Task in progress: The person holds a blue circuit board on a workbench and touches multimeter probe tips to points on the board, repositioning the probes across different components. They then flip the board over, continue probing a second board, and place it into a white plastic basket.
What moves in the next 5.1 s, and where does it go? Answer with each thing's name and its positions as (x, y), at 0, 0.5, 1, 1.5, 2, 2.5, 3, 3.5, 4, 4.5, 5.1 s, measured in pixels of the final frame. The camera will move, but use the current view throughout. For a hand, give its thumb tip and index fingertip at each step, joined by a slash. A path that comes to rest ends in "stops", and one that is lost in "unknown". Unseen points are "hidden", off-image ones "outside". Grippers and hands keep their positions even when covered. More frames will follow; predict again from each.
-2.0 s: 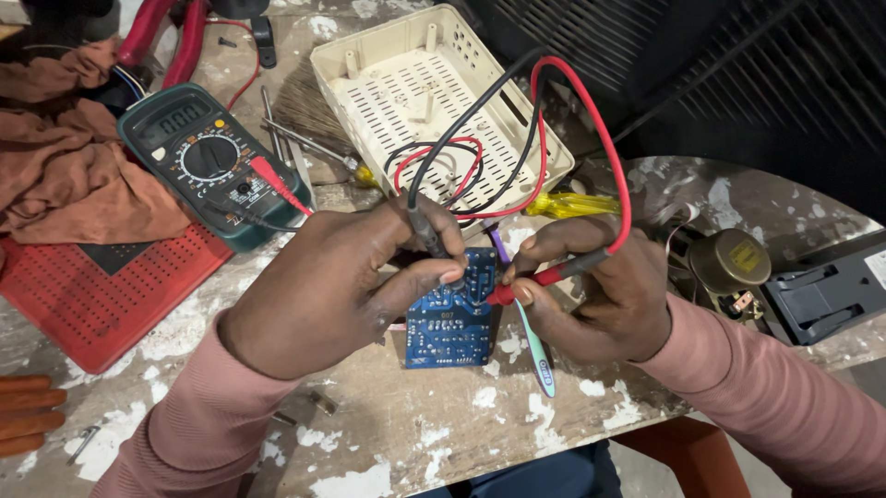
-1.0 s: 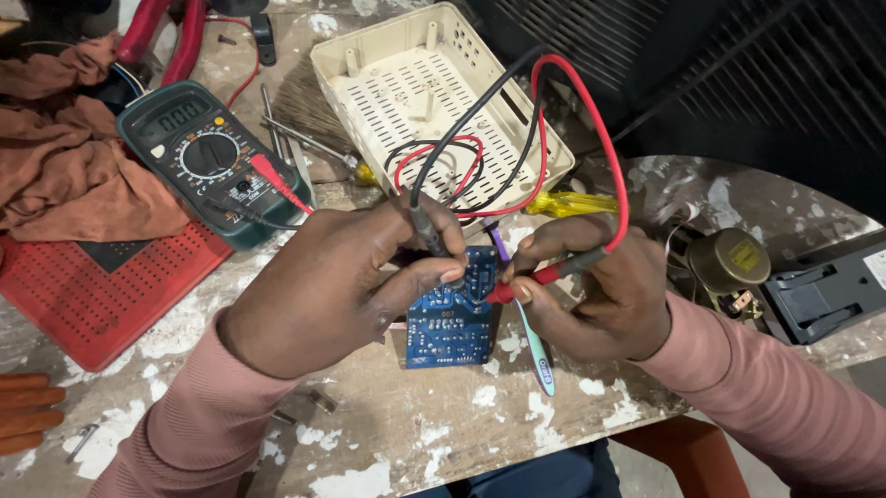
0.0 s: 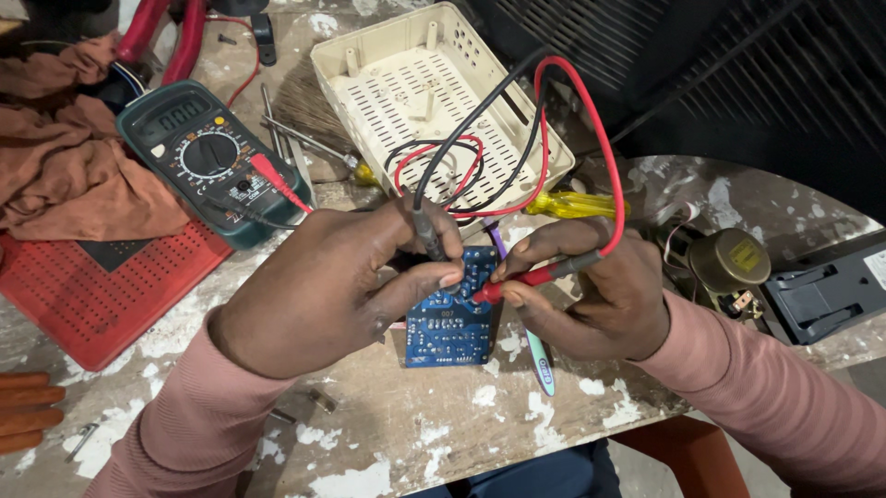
black multimeter probe: (429, 237) (428, 226) (425, 217) (408, 190) (406, 194) (415, 174) (401, 145) (385, 99) (362, 47) (353, 9) outside
red multimeter probe: (539, 275) (536, 266) (533, 257) (515, 231) (513, 233) (520, 215) (504, 187) (504, 156) (477, 112) (460, 72) (453, 26)
left hand: (454, 284)/(451, 253) (456, 271)/(452, 241) (450, 263)/(447, 230) (435, 237)/(429, 208) (429, 240)/(427, 207) (442, 219)/(436, 190) (425, 188)/(422, 159) (412, 139)/(407, 114) (389, 86)/(384, 65) (378, 44)/(375, 26) (371, 2)/outside
right hand: (507, 284)/(530, 247) (505, 274)/(528, 239) (500, 266)/(524, 229) (485, 241)/(505, 207) (485, 243)/(505, 207) (490, 225)/(512, 185) (479, 196)/(499, 156) (480, 162)/(491, 122) (454, 123)/(468, 83) (440, 84)/(450, 44) (435, 38)/outside

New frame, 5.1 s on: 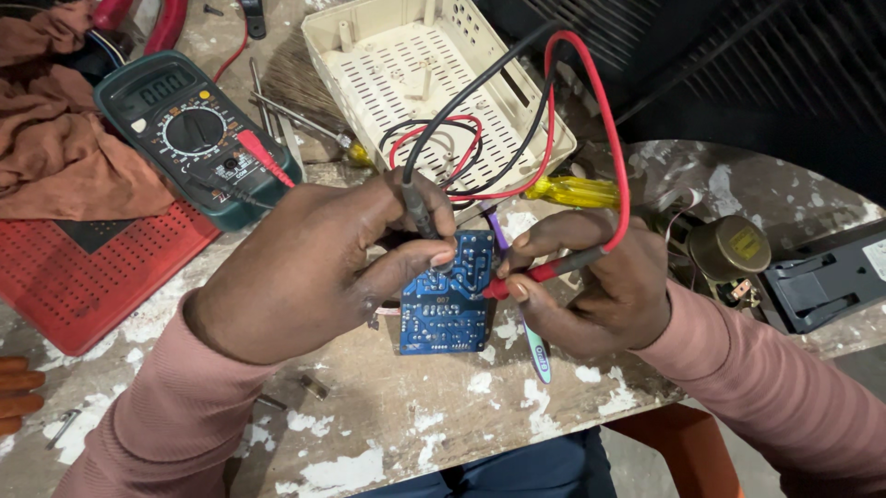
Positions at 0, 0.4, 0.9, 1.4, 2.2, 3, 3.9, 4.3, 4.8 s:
black multimeter probe: (418, 212) (378, 149) (360, 102) (257, 225) (239, 259) (245, 291) (262, 300) (265, 302) (266, 318)
red multimeter probe: (543, 273) (522, 216) (493, 169) (429, 282) (414, 313) (412, 351) (424, 362) (425, 363) (429, 375)
left hand: (448, 262)/(444, 228) (414, 193)/(408, 160) (394, 149)/(388, 123) (300, 281)/(294, 237) (280, 318)/(278, 274) (280, 353)/(281, 304) (301, 365)/(296, 317) (303, 365)/(299, 317) (305, 380)/(299, 333)
right hand: (517, 277)/(533, 240) (494, 223)/(512, 182) (460, 188)/(485, 147) (392, 298)/(416, 252) (376, 330)/(399, 290) (371, 366)/(400, 319) (382, 380)/(402, 340) (380, 382)/(405, 338) (381, 392)/(407, 349)

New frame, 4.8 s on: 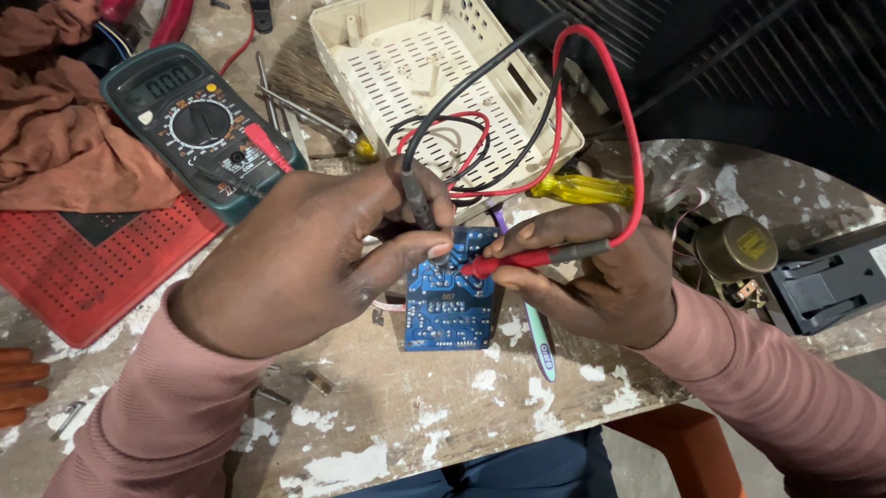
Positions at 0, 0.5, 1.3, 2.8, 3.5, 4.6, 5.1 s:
black multimeter probe: (418, 202) (429, 215) (434, 228) (440, 242) (442, 247) (438, 255) (442, 260)
red multimeter probe: (536, 257) (542, 271) (547, 284) (551, 303) (552, 304) (548, 318) (550, 325)
left hand: (450, 249)/(439, 218) (459, 264)/(447, 230) (467, 277)/(451, 242) (466, 291)/(459, 249) (468, 298)/(461, 255) (467, 306)/(460, 263) (467, 310)/(464, 269)
right hand: (491, 277)/(520, 234) (499, 293)/(521, 256) (505, 305)/(533, 266) (510, 326)/(536, 284) (509, 328)/(540, 285) (507, 341)/(539, 299) (508, 348)/(539, 305)

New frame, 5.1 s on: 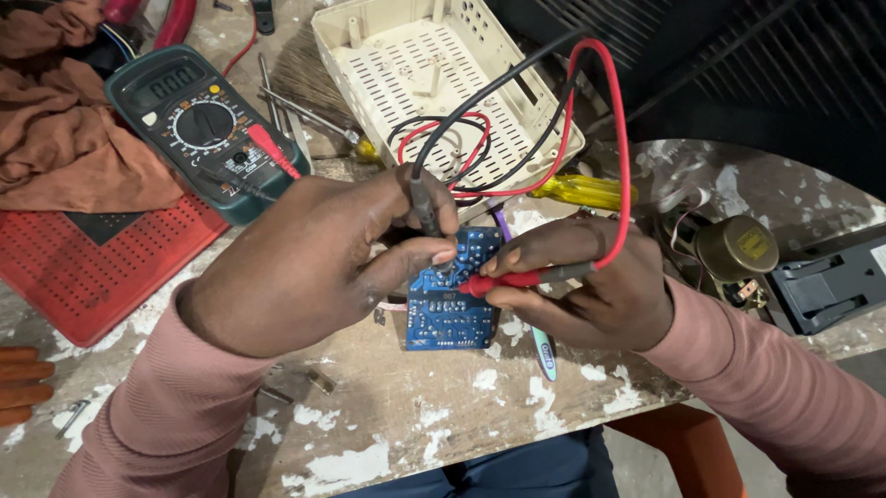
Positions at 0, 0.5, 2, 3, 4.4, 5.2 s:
black multimeter probe: (424, 210) (421, 209) (423, 220) (439, 228) (437, 238) (465, 266)
red multimeter probe: (529, 278) (531, 277) (535, 283) (550, 288) (546, 297) (561, 336)
left hand: (448, 257)/(445, 220) (448, 258)/(443, 215) (452, 268)/(446, 224) (467, 280)/(459, 239) (463, 291)/(458, 252) (481, 326)/(474, 277)
right hand: (490, 302)/(517, 257) (491, 305)/(517, 255) (494, 308)/(529, 263) (506, 313)/(538, 266) (505, 323)/(537, 275) (526, 350)/(543, 307)

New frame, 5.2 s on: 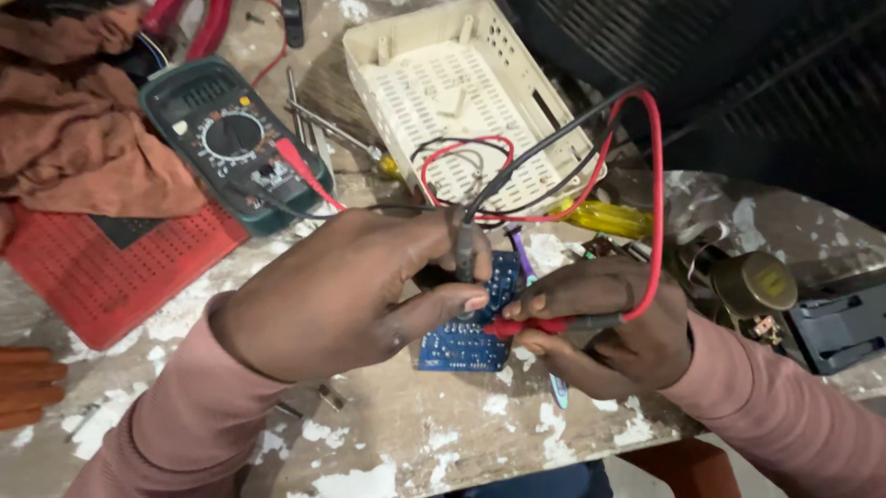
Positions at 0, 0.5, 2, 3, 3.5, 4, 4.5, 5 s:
black multimeter probe: (465, 253) (469, 254) (477, 263) (490, 272) (493, 275) (487, 272) stops
red multimeter probe: (551, 325) (558, 325) (560, 330) (569, 339) (572, 339) (572, 339) (563, 342) (559, 343)
left hand: (477, 308)/(473, 264) (482, 311)/(482, 268) (491, 318)/(489, 279) (501, 329)/(499, 286) (505, 328)/(506, 284) (501, 327)/(494, 287) stops
right hand: (518, 338)/(535, 297) (525, 338)/(551, 297) (529, 345)/(555, 305) (539, 350)/(562, 309) (544, 349)/(568, 311) (543, 349)/(569, 309) (525, 360)/(558, 317) (523, 362)/(551, 319)

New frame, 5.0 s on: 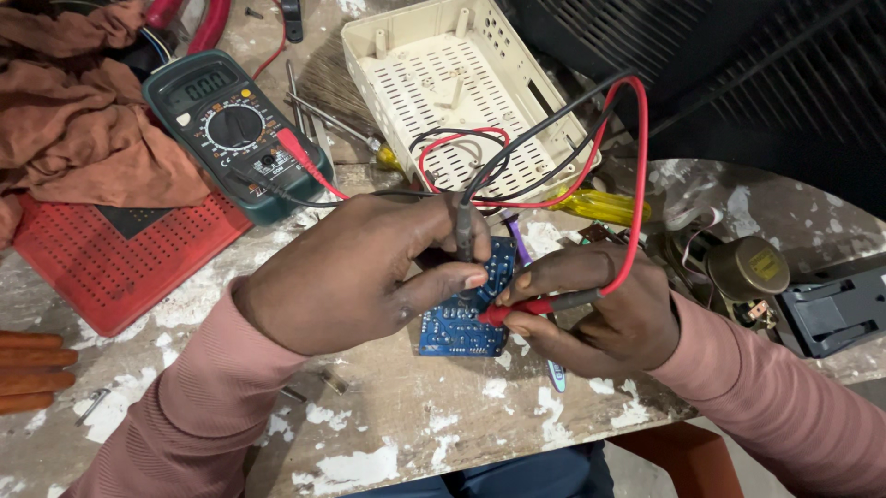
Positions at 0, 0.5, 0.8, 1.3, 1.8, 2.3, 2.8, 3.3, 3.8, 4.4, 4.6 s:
left hand: (478, 286)/(475, 249) (476, 281)/(476, 248) (475, 282)/(476, 246) (467, 282)/(463, 246) (469, 284)/(466, 244) (468, 278)/(465, 243) (467, 277)/(463, 241) stops
right hand: (507, 326)/(532, 282) (505, 325)/(536, 282) (511, 320)/(536, 277) (500, 319)/(528, 273) (502, 319)/(526, 276) (501, 319)/(526, 276) (499, 317)/(525, 274) stops

